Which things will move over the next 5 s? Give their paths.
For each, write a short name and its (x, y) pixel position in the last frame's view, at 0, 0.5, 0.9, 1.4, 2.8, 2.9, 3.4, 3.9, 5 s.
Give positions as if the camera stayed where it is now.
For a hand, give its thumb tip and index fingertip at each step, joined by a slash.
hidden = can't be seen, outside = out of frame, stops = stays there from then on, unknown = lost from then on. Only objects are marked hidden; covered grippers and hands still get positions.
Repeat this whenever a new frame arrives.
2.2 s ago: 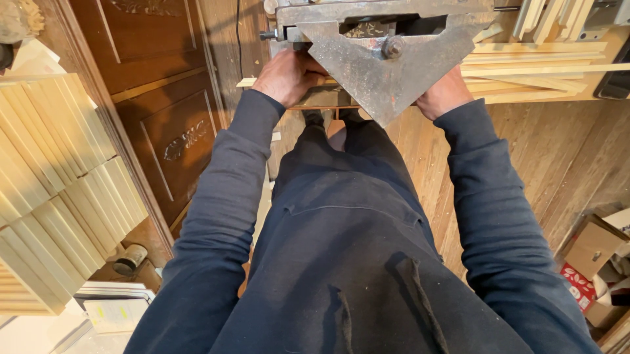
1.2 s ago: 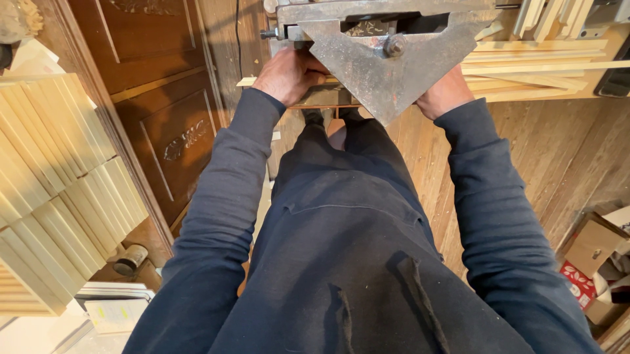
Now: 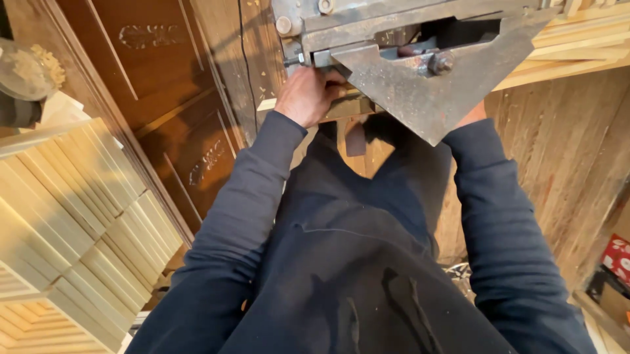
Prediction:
right hand: (417, 93)/(422, 68) (417, 92)/(421, 69) (427, 90)/(429, 66) (428, 87)/(430, 67) (429, 88)/(430, 69) (429, 88)/(430, 70) (432, 89)/(432, 73) (432, 89)/(432, 72) (429, 84)/(430, 70)

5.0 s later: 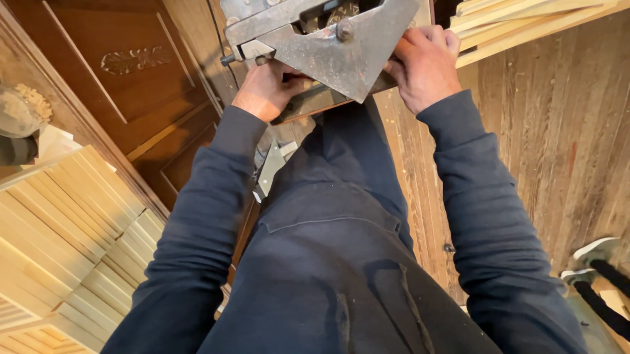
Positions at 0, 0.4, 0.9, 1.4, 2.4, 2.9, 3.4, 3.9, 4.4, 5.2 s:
short pale wooden strip: (313, 85) (317, 86) (317, 84) (314, 59) (313, 89) (317, 92) (320, 93) (320, 89) (317, 92) (314, 90)
left hand: (306, 85)/(308, 75) (304, 86)/(306, 76) (305, 87)/(301, 80) (300, 89)/(301, 82) (301, 92)/(298, 84) (306, 97)/(305, 89) stops
right hand: (389, 67)/(387, 52) (386, 70)/(384, 54) (394, 74)/(387, 60) (392, 70)/(388, 49) (385, 78)/(380, 55) (399, 64)/(397, 49) (429, 44)/(425, 28) (501, 26)/(482, 38) (403, 73)/(412, 57) (342, 103)/(340, 97)

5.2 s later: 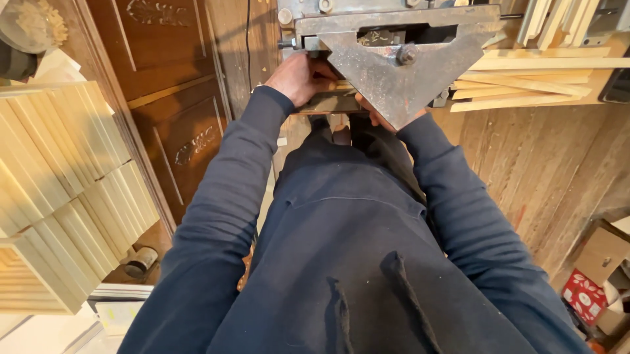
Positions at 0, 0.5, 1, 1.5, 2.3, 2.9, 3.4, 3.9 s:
short pale wooden strip: (340, 85) (339, 87) (340, 86) (340, 87) (333, 90) (329, 90) (301, 103) (296, 102)
left hand: (331, 87)/(333, 79) (332, 86)/(332, 78) (333, 87)/(331, 78) (332, 87)/(330, 78) (328, 86)/(328, 80) (334, 84)/(326, 77) (232, 83)/(230, 75) (262, 104)/(253, 92)
right hand: (361, 103)/(359, 98) (360, 98)/(362, 100) (360, 98)/(364, 101) (358, 97)/(365, 103) (336, 119)/(336, 110) (325, 113)/(325, 104) (329, 125)/(320, 117) (327, 128)/(321, 128)

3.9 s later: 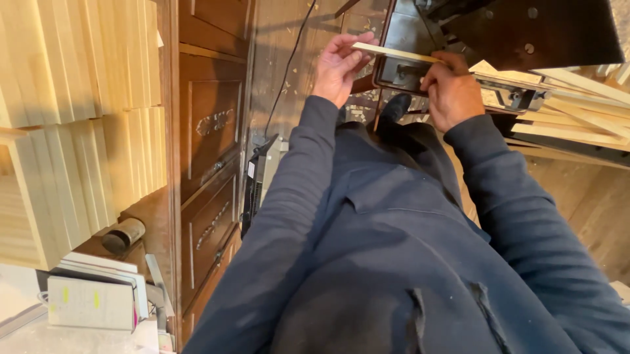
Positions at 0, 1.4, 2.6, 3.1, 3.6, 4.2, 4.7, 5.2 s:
short pale wooden strip: (406, 55) (407, 52) (443, 51) (446, 52) (445, 54) (447, 54) (452, 54) (453, 57)
left hand: (360, 56)/(356, 40) (355, 50)/(351, 42) (435, 49)/(436, 43) (437, 51)/(437, 45) (438, 50)/(437, 43) (439, 52)/(439, 47) stops
right hand: (435, 87)/(429, 86) (434, 88)/(429, 89) (438, 87)/(441, 79) (535, 108)/(535, 102) (593, 42)/(617, 36) (596, 54)/(620, 53) (609, 46)/(624, 50) (613, 38)/(616, 51)

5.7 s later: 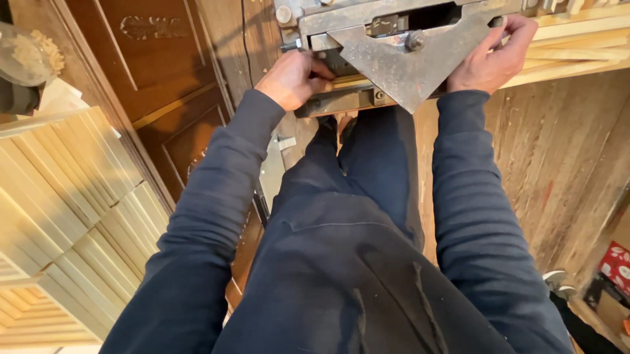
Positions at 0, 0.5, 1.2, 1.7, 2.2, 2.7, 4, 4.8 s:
short pale wooden strip: (339, 83) (340, 83) (340, 83) (340, 82) (342, 83) (343, 83) (303, 86) (353, 128)
left hand: (327, 87)/(328, 76) (328, 87)/(328, 76) (330, 87)/(331, 76) (331, 86)/(330, 75) (332, 86)/(330, 75) (333, 86)/(332, 75) (301, 92)/(299, 80) (352, 125)/(354, 120)
right hand: (502, 26)/(503, 23) (503, 23)/(503, 26) (501, 26)/(500, 27) (501, 24)/(501, 26) (501, 28)/(502, 29) (502, 23)/(502, 29) (476, 34)/(488, 33) (512, 35)/(511, 38)

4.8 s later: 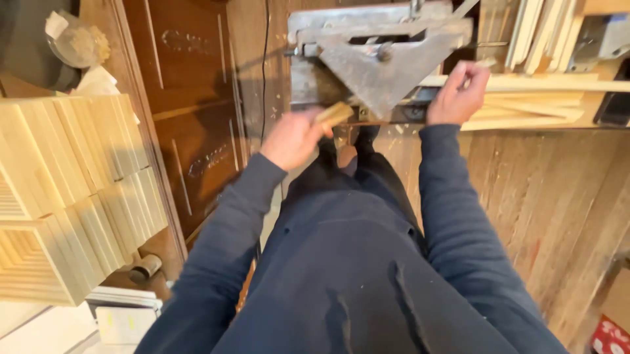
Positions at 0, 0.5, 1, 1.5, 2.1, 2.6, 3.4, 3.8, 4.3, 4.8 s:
short pale wooden strip: (320, 122) (370, 167) (355, 154) (365, 161) (402, 173) (369, 165) (386, 150) (373, 158) (360, 175) (372, 160)
short pale wooden strip: hidden (376, 170) (406, 152) (456, 183) (455, 178) (415, 190) (389, 153) (376, 160) (362, 176) (375, 162)
small wooden offcut: (466, 83) (469, 110) (473, 139) (477, 170) (467, 168) hidden hidden hidden hidden (459, 81)
left hand: (318, 118)/(322, 116) (392, 162)/(395, 169) (363, 157)/(363, 157) (369, 155)/(379, 154) (407, 192)/(404, 174) (388, 169)/(388, 166) (401, 153)/(414, 139) (389, 156)/(395, 147) (375, 178)/(389, 163) (387, 154)/(398, 141)
right hand: (461, 63)/(461, 67) (401, 160)/(395, 153) (435, 150)/(428, 142) (524, 174)/(495, 171) (507, 151)/(478, 160) (524, 166)/(504, 168) outside/(563, 4) (563, 24)/(546, 44) (412, 149)/(398, 162) (455, 85)/(465, 80)

